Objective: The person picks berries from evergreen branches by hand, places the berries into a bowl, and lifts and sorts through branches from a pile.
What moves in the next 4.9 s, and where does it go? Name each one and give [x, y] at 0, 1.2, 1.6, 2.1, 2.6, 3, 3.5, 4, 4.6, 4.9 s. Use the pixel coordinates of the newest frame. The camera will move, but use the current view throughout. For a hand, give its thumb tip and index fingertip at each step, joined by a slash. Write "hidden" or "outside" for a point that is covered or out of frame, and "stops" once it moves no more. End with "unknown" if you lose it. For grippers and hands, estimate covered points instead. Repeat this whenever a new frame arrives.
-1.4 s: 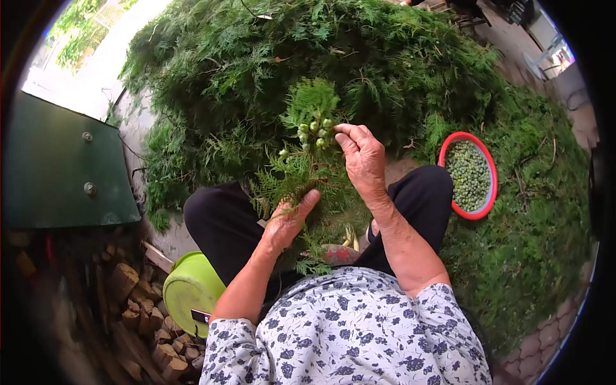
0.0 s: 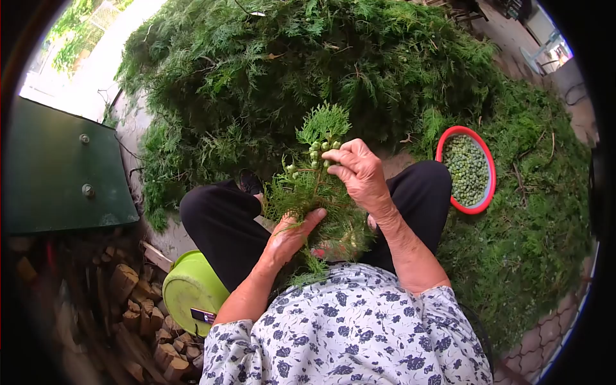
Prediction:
evergreen sprig with berries: [308, 183] [314, 192] [315, 186] [314, 186] [313, 186] [312, 187] [289, 167] [289, 167] [310, 187] [312, 189]
handful of green berries: hidden hidden [364, 152] [359, 161] [357, 145] [346, 177] [341, 186] [344, 178] [348, 168] [350, 163]
left hand: [322, 212]/[319, 200] [326, 221]/[322, 208] [324, 216]/[318, 200] [319, 215]/[314, 209] [319, 215]/[312, 210] [318, 214]/[314, 211] [311, 198]/[307, 186] [305, 194]/[305, 187] [310, 217]/[309, 209] [296, 222]/[297, 217]
right hand: [333, 166]/[328, 154] [347, 149]/[343, 150] [373, 138]/[361, 137] [341, 160]/[340, 155] [366, 135]/[358, 137] [339, 164]/[332, 158] [325, 189]/[322, 181] [324, 192]/[321, 189] [317, 163]/[320, 155] [354, 143]/[348, 142]

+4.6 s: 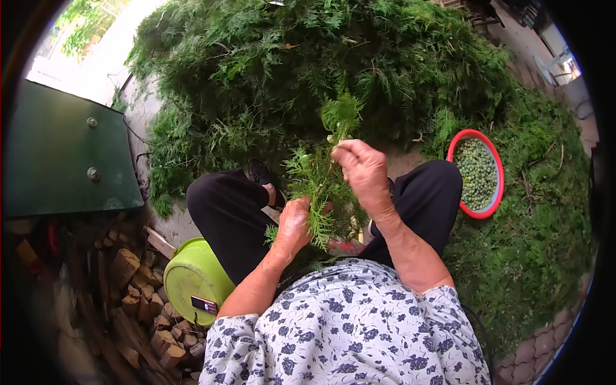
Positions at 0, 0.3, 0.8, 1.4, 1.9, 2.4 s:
evergreen sprig with berries: [322, 180] [325, 182] [323, 192] [325, 188] [323, 190] [323, 194]
handful of green berries: [365, 162] [368, 157] [368, 162] [368, 167] [388, 170] hidden
left hand: [321, 210]/[320, 202] [307, 214]/[308, 209] [308, 219]/[308, 217] [304, 214]/[302, 211] [299, 217]/[298, 215] [303, 216]/[308, 211]
right hand: [333, 155]/[336, 147] [373, 137]/[366, 135] [332, 174]/[328, 168] [367, 148]/[362, 152] [389, 143]/[383, 144] [333, 186]/[328, 173]

